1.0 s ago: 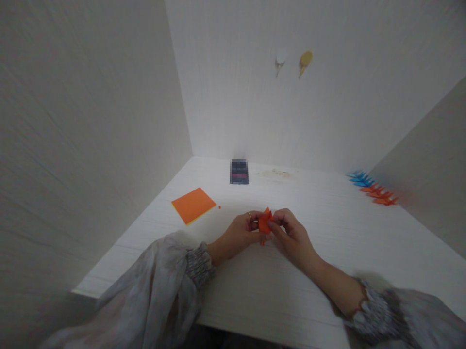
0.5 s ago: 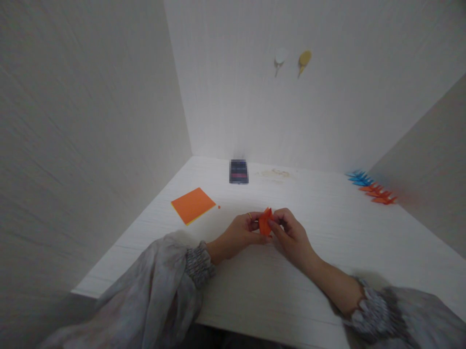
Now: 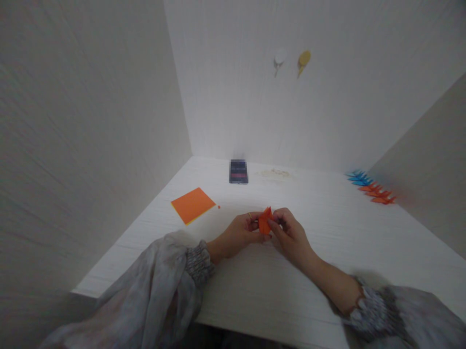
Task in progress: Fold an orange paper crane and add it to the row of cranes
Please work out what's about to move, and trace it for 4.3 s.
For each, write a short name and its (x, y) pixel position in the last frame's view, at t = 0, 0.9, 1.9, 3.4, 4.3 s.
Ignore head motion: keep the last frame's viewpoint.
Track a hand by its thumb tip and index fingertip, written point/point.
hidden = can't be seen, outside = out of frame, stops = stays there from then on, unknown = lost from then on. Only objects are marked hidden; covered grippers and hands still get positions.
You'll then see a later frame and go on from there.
partly folded orange paper: (265, 222) (265, 221) (265, 220) (264, 232) (265, 236)
left hand: (274, 240)/(276, 216) (273, 240)/(275, 217) (273, 235)/(273, 218) (272, 236)/(267, 231) (273, 238)/(269, 236)

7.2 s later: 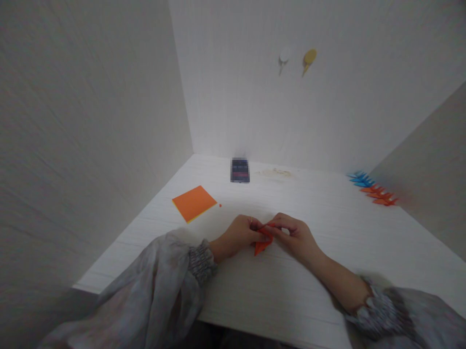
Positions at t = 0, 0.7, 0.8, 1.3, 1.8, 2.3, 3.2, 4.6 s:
partly folded orange paper: (264, 238) (266, 235) stops
left hand: (271, 240)/(267, 237) (271, 238)/(265, 235) (271, 237)/(266, 233) (272, 234)/(262, 222) (275, 233)/(262, 219) (275, 230)/(262, 219) (275, 230)/(263, 220) (272, 232)/(264, 225)
right hand: (267, 228)/(264, 232) (276, 216)/(269, 225) (275, 217)/(269, 223) (269, 222)/(268, 228) (271, 220)/(271, 228) (270, 220)/(271, 223) (273, 218)/(273, 226) (271, 217)/(267, 219)

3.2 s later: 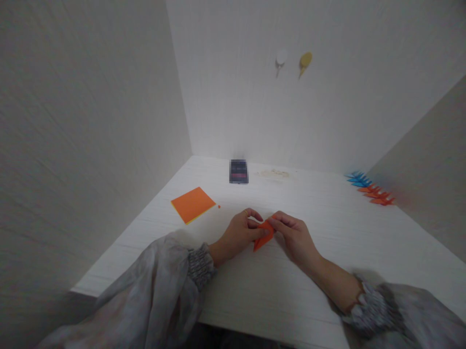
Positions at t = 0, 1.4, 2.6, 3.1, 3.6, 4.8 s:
partly folded orange paper: (265, 234) (264, 233) (267, 231) (270, 227) (271, 227) (276, 221)
left hand: (272, 231)/(261, 222) (270, 233)/(262, 226) (272, 227)/(269, 228) (272, 235)/(272, 225) (271, 242)/(265, 226) (268, 244)/(264, 222)
right hand: (271, 219)/(271, 228) (269, 218)/(265, 220) (270, 218)/(268, 222) (273, 216)/(270, 219) (272, 215)/(272, 219) (279, 210)/(278, 213)

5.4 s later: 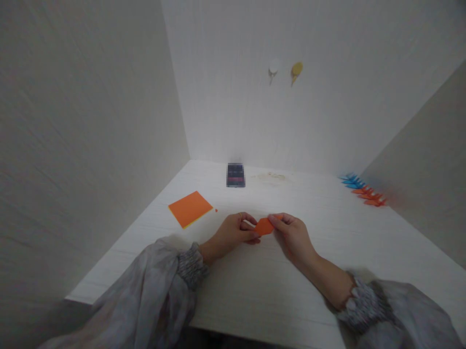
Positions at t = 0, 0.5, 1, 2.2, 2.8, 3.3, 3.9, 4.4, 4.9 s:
partly folded orange paper: (264, 227) (261, 227) (257, 229) (257, 236) (253, 241) stops
left hand: (264, 235)/(256, 224) (264, 232)/(261, 226) (258, 234)/(256, 229) (255, 235)/(257, 227) (250, 239)/(255, 240) (253, 242)/(254, 240) (252, 245)/(253, 239) stops
right hand: (270, 215)/(268, 219) (269, 216)/(263, 221) (267, 218)/(271, 230) (262, 230)/(261, 232) (261, 248)/(254, 247) (258, 248)/(253, 248) (258, 251)/(254, 250) (257, 248)/(256, 251) (259, 243)/(258, 247)

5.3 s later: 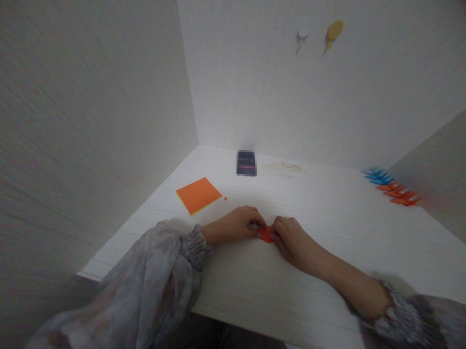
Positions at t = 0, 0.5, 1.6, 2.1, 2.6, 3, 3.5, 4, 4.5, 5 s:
right hand: (273, 234)/(271, 238) (273, 232)/(271, 237) (273, 230)/(272, 235) (275, 232)/(274, 231) (273, 234)/(271, 231) (278, 236)/(271, 231) (283, 237)/(273, 225) (268, 233)/(272, 228) (268, 235)/(272, 230) (277, 237)/(273, 230)

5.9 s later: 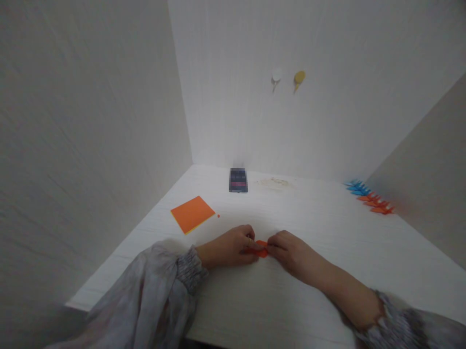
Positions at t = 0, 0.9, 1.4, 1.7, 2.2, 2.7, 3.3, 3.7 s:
partly folded orange paper: (261, 248) (259, 249) (264, 247) (265, 251) (261, 259) stops
left hand: (259, 260)/(266, 256) (260, 264)/(266, 252) (264, 246)/(265, 249) (260, 243)/(261, 242) (258, 256)/(264, 251) (256, 255)/(258, 255) (253, 252)/(260, 254) (251, 257)/(261, 259)
right hand: (270, 253)/(266, 256) (270, 252)/(272, 257) (270, 246)/(266, 246) (268, 246)/(266, 252) (267, 250)/(263, 256) (268, 252)/(265, 259) (270, 255)/(261, 256) (272, 262)/(262, 262)

